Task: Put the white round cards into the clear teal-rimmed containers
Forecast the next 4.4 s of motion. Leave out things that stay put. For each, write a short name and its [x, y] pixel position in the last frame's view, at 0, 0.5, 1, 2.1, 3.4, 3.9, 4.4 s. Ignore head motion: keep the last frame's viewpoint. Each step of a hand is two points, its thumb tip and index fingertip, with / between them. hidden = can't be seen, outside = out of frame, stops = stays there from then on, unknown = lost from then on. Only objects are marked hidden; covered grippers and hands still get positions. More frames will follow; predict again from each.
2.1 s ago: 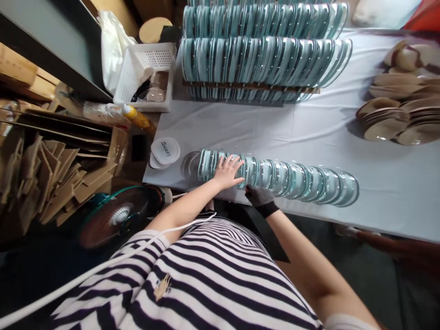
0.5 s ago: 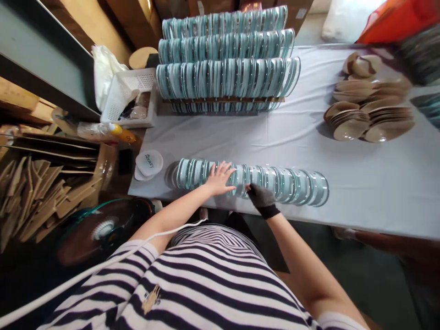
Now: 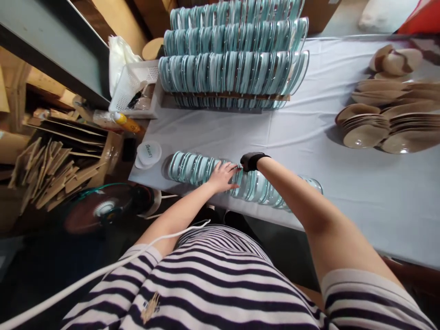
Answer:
left hand: [237, 184]/[239, 168] [238, 184]/[240, 168] [251, 191]/[255, 172] [260, 193]/[264, 173] [267, 193]/[271, 173] [267, 194]/[273, 174] [274, 196]/[286, 180]
right hand: [244, 170]/[243, 168] [237, 201]/[237, 198] [261, 172]/[261, 171] [271, 173]/[272, 170] [273, 174]/[272, 173] [272, 200]/[271, 200] [288, 175]/[286, 175]

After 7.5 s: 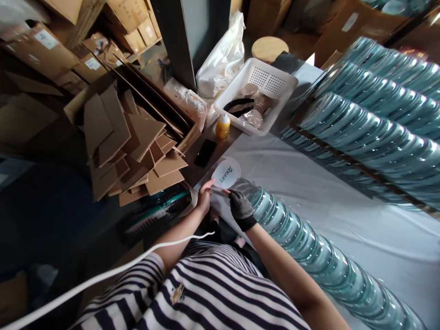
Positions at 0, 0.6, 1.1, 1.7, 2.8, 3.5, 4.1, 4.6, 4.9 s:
stack of white round cards: [224, 176] [223, 176] [225, 175] [223, 179] [230, 201] outside outside outside outside
left hand: [213, 191]/[213, 180] [215, 179]/[209, 166] [216, 180]/[210, 166] [213, 183]/[212, 173] [221, 197]/[219, 190] outside/[370, 318] outside unknown
right hand: [232, 200]/[223, 191] [237, 179]/[234, 171] [234, 177]/[234, 170] [233, 179]/[232, 177] [227, 196]/[227, 192] outside outside outside outside

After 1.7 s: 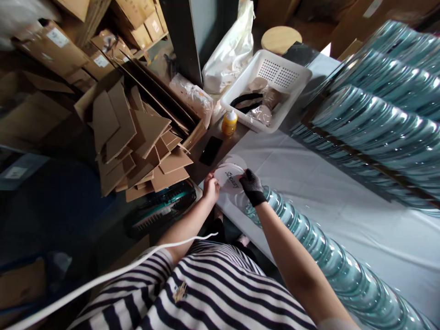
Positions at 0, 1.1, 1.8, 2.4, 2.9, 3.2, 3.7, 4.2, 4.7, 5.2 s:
stack of white round cards: [229, 177] [227, 193] outside outside outside outside outside outside outside outside
left hand: [218, 180]/[218, 170] [226, 195]/[224, 187] outside/[384, 327] outside unknown
right hand: [239, 177]/[238, 175] [232, 194]/[233, 190] outside outside outside outside outside outside outside outside

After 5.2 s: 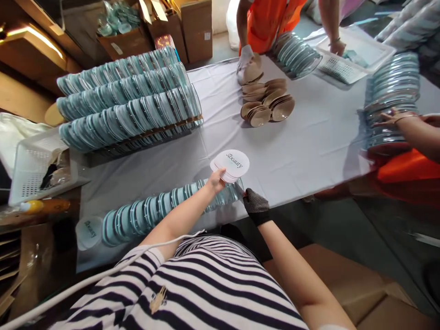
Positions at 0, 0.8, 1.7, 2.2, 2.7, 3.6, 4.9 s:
stack of white round cards: [231, 165] [235, 168] [215, 171] [214, 170] [221, 182] [221, 168] [211, 171]
white round card: hidden hidden hidden hidden [245, 186] [235, 204] hidden
left hand: [226, 169]/[226, 164] [230, 172]/[230, 167] [212, 173]/[210, 167] [212, 173]/[210, 168] [225, 189]/[224, 184] [213, 171]/[213, 166] [213, 174]/[211, 168]
right hand: [245, 193]/[246, 195] [254, 171]/[255, 167] [248, 215]/[250, 215] [248, 203]/[250, 208] [259, 193]/[262, 188] [242, 209]/[241, 206] [242, 171]/[242, 171]

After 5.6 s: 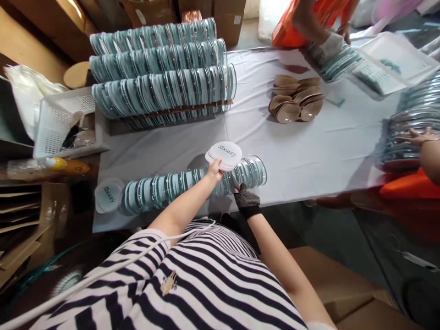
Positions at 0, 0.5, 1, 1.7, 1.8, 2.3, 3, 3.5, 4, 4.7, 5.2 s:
stack of white round cards: [224, 155] [224, 156] [226, 154] [211, 155] [208, 153] [211, 156] [213, 159] [202, 168] [198, 159] stops
white round card: hidden hidden hidden [247, 172] [235, 199] [226, 184] hidden hidden hidden hidden hidden
white round card: hidden hidden hidden hidden hidden hidden hidden [228, 168] [214, 187] hidden hidden
left hand: [222, 158]/[220, 154] [222, 159]/[219, 154] [225, 158]/[223, 155] [210, 159]/[209, 155] [207, 156]/[206, 151] [210, 158]/[208, 154] [212, 161]/[211, 157] [204, 169]/[203, 165] [197, 162]/[196, 158] stops
right hand: [237, 191]/[240, 189] [233, 189]/[231, 189] [232, 175]/[227, 184] [249, 185]/[252, 183] [241, 200]/[246, 197] [227, 191]/[229, 192] [224, 181]/[226, 183] [228, 181]/[234, 177] [215, 195]/[220, 193] [213, 190]/[213, 193] unknown

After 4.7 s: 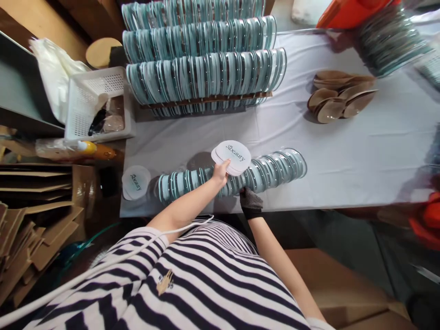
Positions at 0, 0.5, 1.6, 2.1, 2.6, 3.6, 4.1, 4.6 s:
stack of white round cards: [232, 157] [234, 158] [220, 158] [222, 158] [206, 157] [209, 157] [210, 159] [197, 168]
left hand: [231, 159]/[228, 154] [234, 160]/[232, 156] [218, 161]/[217, 155] [220, 162]/[219, 157] [207, 160]/[204, 154] [207, 158]/[205, 154] [209, 163]/[208, 159] [206, 169]/[204, 167]

